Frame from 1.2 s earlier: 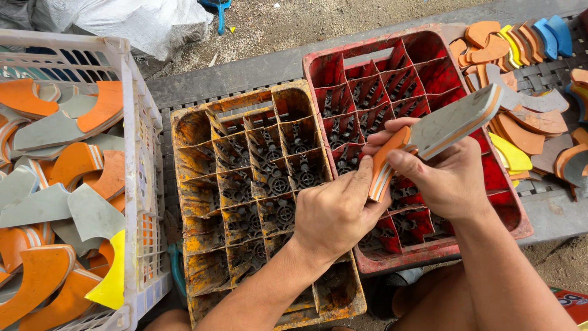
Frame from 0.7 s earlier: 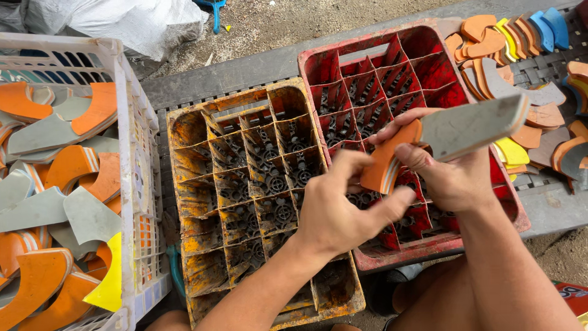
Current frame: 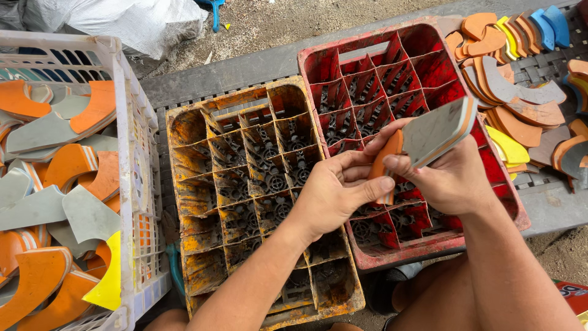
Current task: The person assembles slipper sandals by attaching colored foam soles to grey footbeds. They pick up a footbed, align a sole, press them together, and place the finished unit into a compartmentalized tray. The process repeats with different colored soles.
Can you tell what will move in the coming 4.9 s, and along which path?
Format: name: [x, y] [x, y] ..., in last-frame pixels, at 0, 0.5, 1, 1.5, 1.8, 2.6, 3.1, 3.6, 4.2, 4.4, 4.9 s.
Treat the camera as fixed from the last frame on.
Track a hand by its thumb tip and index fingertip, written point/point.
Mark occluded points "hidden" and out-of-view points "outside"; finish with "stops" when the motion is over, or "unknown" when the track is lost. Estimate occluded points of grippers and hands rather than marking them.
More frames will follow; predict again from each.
grey and orange layered foam piece: [423, 143] [442, 137] [444, 140] [416, 144] [418, 138] [410, 191] [377, 120] [385, 120] [396, 144] [421, 164] [431, 171]
left hand: [385, 178]/[383, 163] [386, 184]/[391, 177] [385, 185]/[398, 183] [389, 185]/[402, 180] [368, 166]/[402, 181] [367, 182]/[391, 219] [363, 178]/[363, 161] [391, 193]/[379, 159] [398, 193]/[375, 195] [406, 208]/[384, 216] [424, 223]/[387, 220]
right hand: [386, 159]/[385, 132] [393, 147]/[396, 129] [406, 163]/[396, 132] [383, 165]/[382, 148] [388, 160]/[380, 140] [485, 144]/[396, 181] [381, 146]/[372, 128] [390, 144]/[395, 96] [449, 114]/[398, 138] [493, 131]/[417, 161] [517, 138]/[433, 166]

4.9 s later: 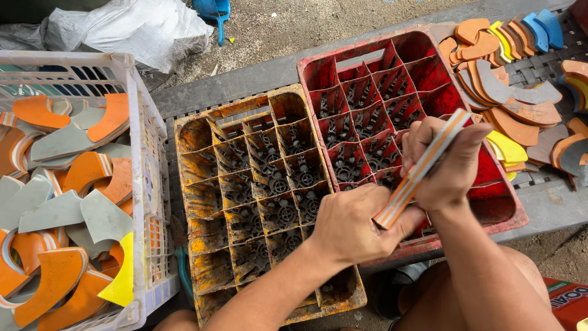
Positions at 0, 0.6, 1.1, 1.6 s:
grey and orange layered foam piece: [421, 169] [382, 193] [388, 205] [182, 90]
left hand: [417, 219]/[382, 218] [342, 171]/[386, 203] [349, 171]/[386, 206] [151, 129]/[176, 130]
right hand: [496, 135]/[424, 165] [423, 169]/[377, 187] [434, 184]/[384, 193] [444, 98]/[449, 106]

